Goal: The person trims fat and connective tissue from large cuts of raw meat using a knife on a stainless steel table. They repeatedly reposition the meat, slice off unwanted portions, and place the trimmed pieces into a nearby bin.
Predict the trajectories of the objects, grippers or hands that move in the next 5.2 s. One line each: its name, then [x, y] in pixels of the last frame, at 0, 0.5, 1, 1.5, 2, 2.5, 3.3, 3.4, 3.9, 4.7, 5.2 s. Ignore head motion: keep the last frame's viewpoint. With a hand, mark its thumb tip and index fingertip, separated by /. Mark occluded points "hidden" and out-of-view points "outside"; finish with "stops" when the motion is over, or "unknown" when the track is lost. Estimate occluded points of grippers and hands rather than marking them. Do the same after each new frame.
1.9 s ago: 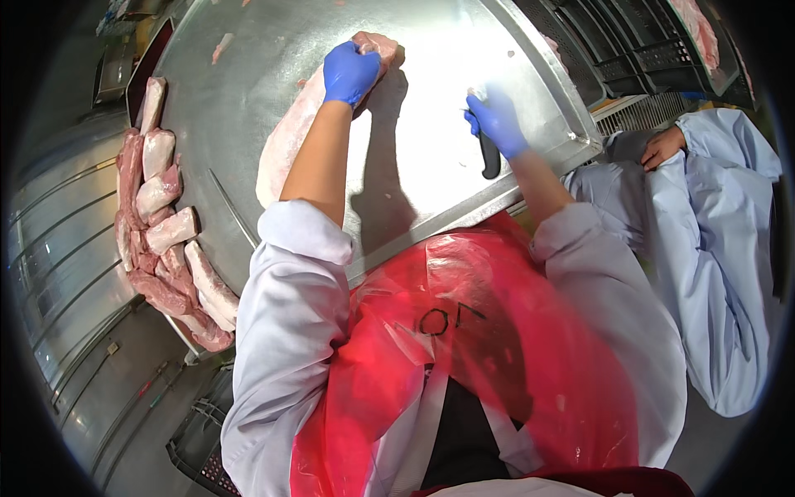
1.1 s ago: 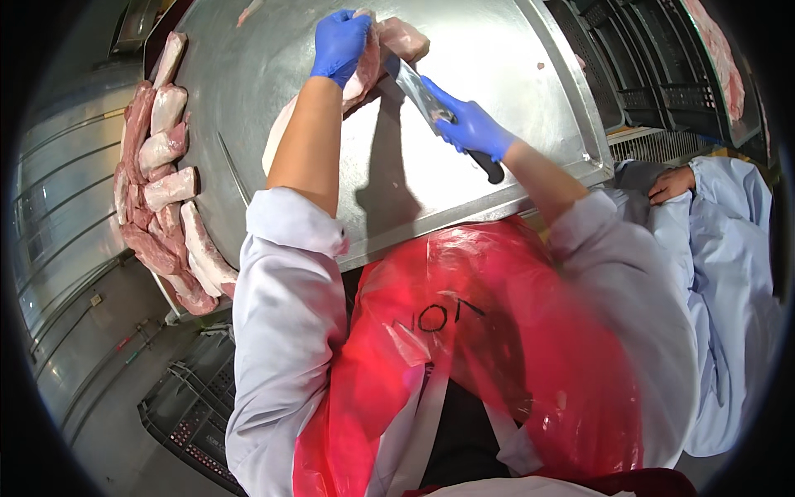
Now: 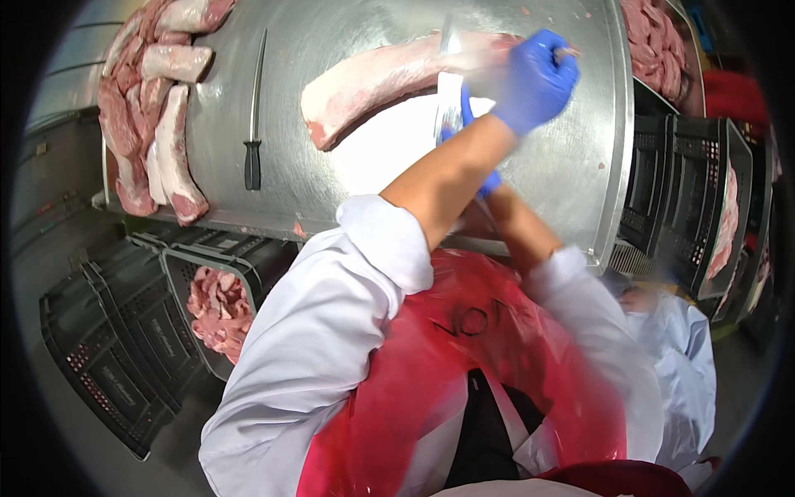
black-handled butcher knife: [447, 114] [429, 114] [398, 89] [365, 150] [327, 159] [412, 153] [561, 159] [566, 165] [525, 158] [567, 184] [468, 183]
large pork loin: [407, 68] [408, 72] [390, 71] [376, 79] [366, 78] [291, 110] [413, 66] stops
long strip of fatty meat: [503, 47] [504, 55] [518, 51] [505, 62] [502, 42] [452, 75] [422, 97] [423, 123] [416, 126] [259, 118] [361, 151]
left hand: [570, 51]/[569, 54] [603, 57]/[600, 60] [642, 55]/[640, 59] [698, 71]/[692, 68] unknown
right hand: [440, 107]/[446, 96] [425, 122]/[440, 90] [388, 85]/[404, 55] [358, 143]/[363, 111] [319, 127]/[325, 105] [329, 189]/[309, 154] [561, 161]/[592, 136] [561, 164]/[588, 138] [537, 175]/[525, 142] [561, 192]/[571, 154] [478, 196]/[472, 159]

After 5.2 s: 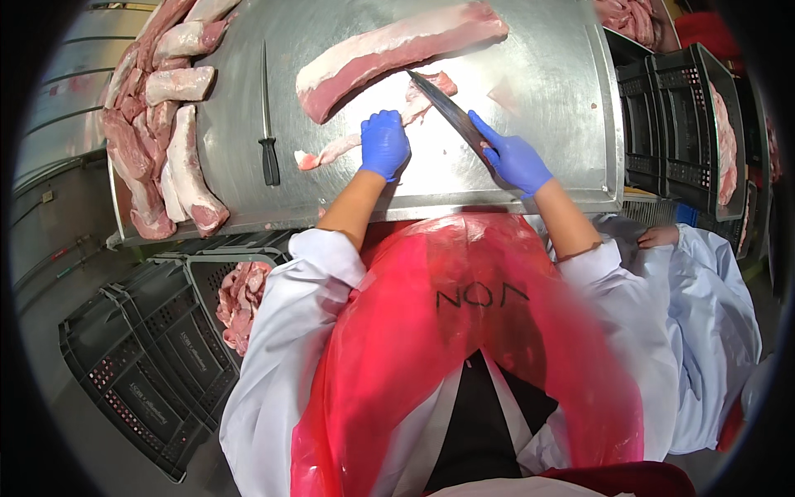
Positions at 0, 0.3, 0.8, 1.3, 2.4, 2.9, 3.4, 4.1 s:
black-handled butcher knife: [475, 139] [448, 142] [479, 159] [562, 172] [498, 44] [517, 126] [513, 81] [459, 70]
long strip of fatty meat: [370, 134] [386, 165] [383, 37] hidden hidden hidden hidden hidden
left hand: [403, 131]/[396, 121] [422, 162]/[423, 156] [362, 47]/[382, 33] [572, 73]/[591, 57] [222, 285]/[204, 277] [409, 30]/[397, 17] [469, 16]/[458, 22] outside/[465, 2]
right hand: [486, 149]/[473, 116] [479, 159]/[451, 134] [497, 173]/[474, 143] [558, 180]/[575, 150] [496, 54]/[504, 32] [513, 137]/[519, 107] [510, 61]/[520, 49] [460, 68]/[464, 46]

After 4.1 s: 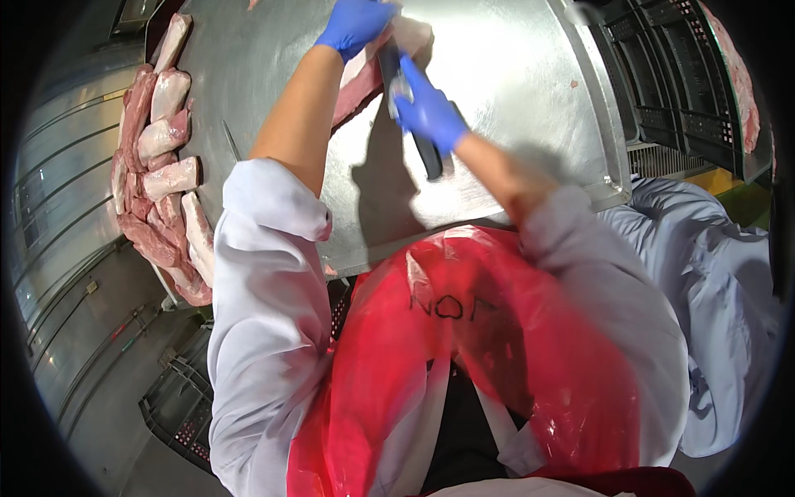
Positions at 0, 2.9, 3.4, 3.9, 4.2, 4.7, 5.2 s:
black-handled butcher knife: [402, 99] [298, 199] [307, 235] [520, 225] [469, 166] [360, 190] [492, 71]
large pork loin: [354, 84] hidden [312, 99] stops
long thin strip of fat: hidden hidden [224, 86] [382, 100] [384, 107] [392, 116] [409, 98]
small meat trimming: hidden hidden hidden hidden hidden [340, 205] [282, 341]
right hand: [400, 99]/[400, 67] [289, 196]/[278, 165] [317, 246]/[297, 223] [526, 239]/[515, 212] [484, 187]/[474, 158] [387, 191]/[357, 174] [489, 83]/[488, 73]

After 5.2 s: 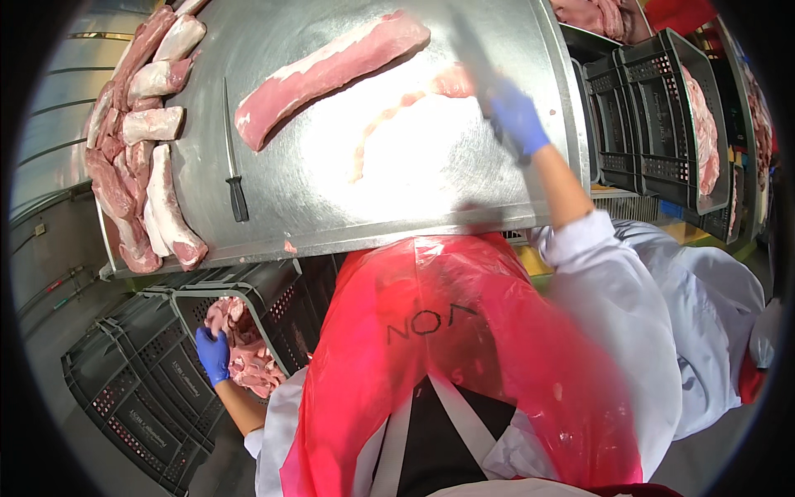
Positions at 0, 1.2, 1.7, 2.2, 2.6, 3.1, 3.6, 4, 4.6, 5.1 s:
black-handled butcher knife: [487, 89] [666, 54] [519, 85] [447, 43] [543, 151] [473, 77] [446, 129] [436, 108] [494, 127] [434, 98]
large pork loin: [325, 72] [365, 72] [395, 85] [389, 89] [394, 101] [393, 104] [384, 104] [378, 100] [387, 108] [371, 106]
long thin strip of fat: [404, 102] [651, 76] hidden hidden hidden hidden hidden hidden hidden hidden
left hand: [216, 328]/[205, 325] [373, 96]/[359, 58] [424, 25]/[411, 30] [424, 23]/[420, 28] [425, 30]/[407, 30] [451, 54]/[445, 61] [465, 41]/[457, 45] [465, 20]/[457, 28] [432, 53]/[418, 51] [411, 44]/[408, 49]
right hand: [483, 97]/[482, 92] [668, 63]/[668, 50] [518, 90]/[517, 83] [448, 48]/[451, 25] [539, 155]/[538, 118] [474, 87]/[484, 61] [445, 116]/[454, 83] [433, 104]/[446, 75] [491, 133]/[515, 104] [436, 95]/[434, 62]

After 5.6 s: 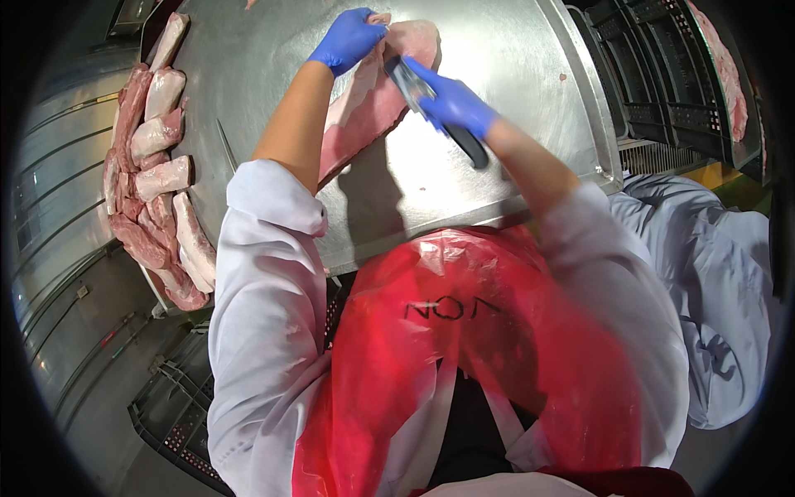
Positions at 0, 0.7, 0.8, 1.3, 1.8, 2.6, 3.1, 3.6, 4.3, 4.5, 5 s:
black-handled butcher knife: [427, 103] [384, 102] [380, 114] [368, 140] [345, 192] [306, 215] [334, 189] [336, 187] [416, 242] [416, 170] [370, 222]
large pork loin: [363, 109] [349, 108] [343, 110] [328, 118] [287, 152] [283, 182] [283, 182] [283, 182] [283, 182] [283, 182] [329, 140]
strip of silverskin: [376, 25] [359, 51] [350, 56] [319, 82] [264, 140] [257, 370] [266, 414] hidden hidden hidden hidden
left hand: [382, 28]/[379, 34] [390, 5]/[381, 16] [382, 4]/[372, 14] outside/[358, 11] outside/[290, 17] unknown
right hand: [428, 108]/[415, 69] [383, 113]/[383, 76] [376, 120]/[378, 86] [366, 139]/[365, 97] [349, 200]/[340, 151] [303, 216]/[291, 180] [340, 194]/[325, 171] [343, 191]/[323, 170] [419, 229]/[390, 209] [422, 175]/[389, 145] [363, 220]/[340, 195]

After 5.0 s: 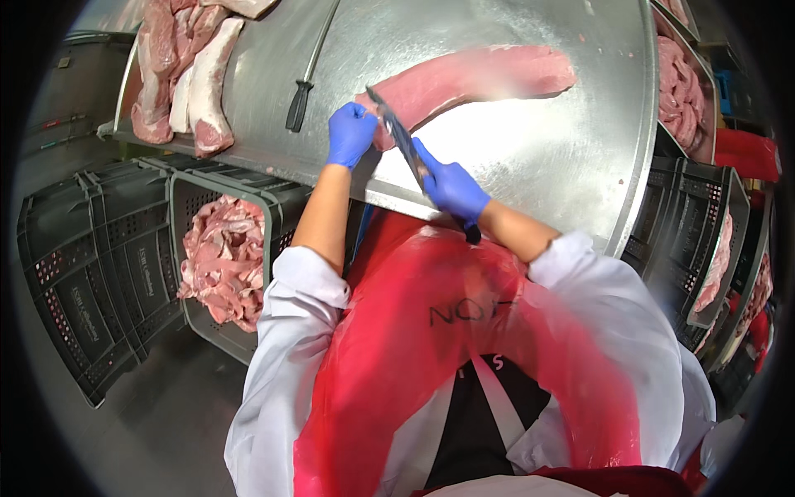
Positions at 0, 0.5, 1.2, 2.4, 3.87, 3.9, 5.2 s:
black-handled butcher knife: [419, 168] [492, 118] [558, 36] [525, 118] [571, 122] [570, 115] [483, 158]
large pork loin: [462, 80] [468, 78] [513, 104] [520, 94] [520, 94] [520, 94] [461, 90]
small fat scrap: [369, 114] [227, 158] hidden hidden hidden hidden hidden
left hand: [372, 114]/[367, 118] [220, 168]/[223, 168] [498, 146]/[481, 109] [442, 50]/[434, 47] [467, 46]/[468, 36] [468, 63]/[474, 53] [428, 121]/[410, 88]
right hand: [416, 162]/[412, 127] [483, 121]/[483, 100] [547, 26]/[559, 15] [518, 138]/[527, 106] [565, 127]/[582, 92] [562, 124]/[580, 93] [494, 168]/[481, 123]

